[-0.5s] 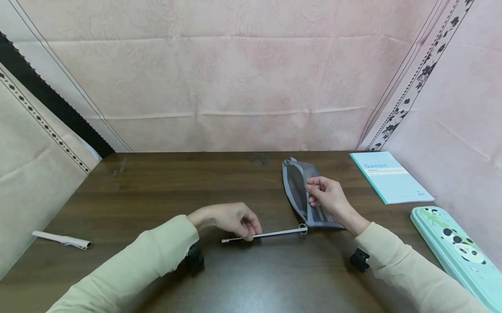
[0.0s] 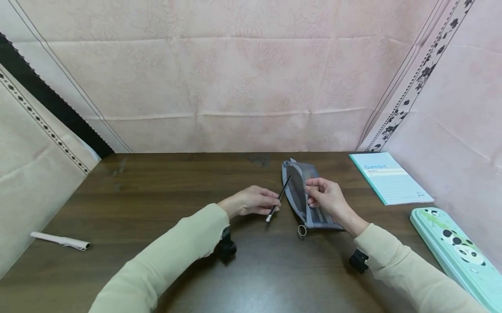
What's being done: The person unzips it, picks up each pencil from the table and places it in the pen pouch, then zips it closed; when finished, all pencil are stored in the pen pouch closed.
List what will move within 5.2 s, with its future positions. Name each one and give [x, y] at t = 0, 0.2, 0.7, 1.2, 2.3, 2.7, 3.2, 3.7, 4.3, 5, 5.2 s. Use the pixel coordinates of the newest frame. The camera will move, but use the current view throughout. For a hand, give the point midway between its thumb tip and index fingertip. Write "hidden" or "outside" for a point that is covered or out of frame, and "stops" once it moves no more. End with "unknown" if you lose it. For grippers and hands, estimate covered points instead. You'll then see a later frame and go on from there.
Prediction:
black pencil: [278, 198] [288, 195] [302, 193] hidden hidden hidden hidden hidden hidden hidden hidden
gray mesh zipper pen pouch: [309, 196] [309, 196] [309, 195] [308, 197] [301, 211] [292, 210] [276, 198] [269, 193] [269, 189] stops
left hand: [277, 200] [288, 196] [300, 193] [282, 185] [263, 195] [251, 197] [236, 193] [230, 189] [240, 178] [304, 213] [305, 213]
right hand: [304, 186] [304, 186] [303, 186] [306, 187] [301, 221] [321, 213] [316, 203] [306, 199] stops

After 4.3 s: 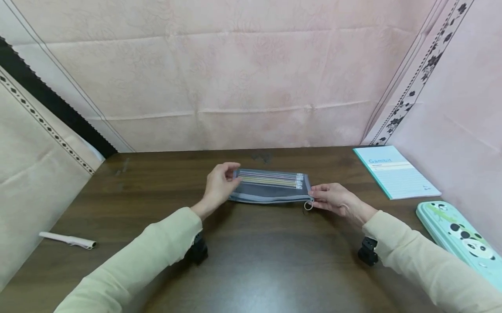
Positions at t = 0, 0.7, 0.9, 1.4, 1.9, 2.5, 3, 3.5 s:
gray mesh zipper pen pouch: [271, 186] [269, 186] [270, 186] [268, 186] [269, 186] [269, 187] [279, 187] [282, 186]
left hand: [241, 175] [307, 210] [308, 210] [307, 207] [304, 206] [299, 205] [271, 203] [241, 200]
right hand: [307, 191] [307, 192] [307, 192] [307, 192] [307, 193] [306, 196] [316, 194] [318, 193]

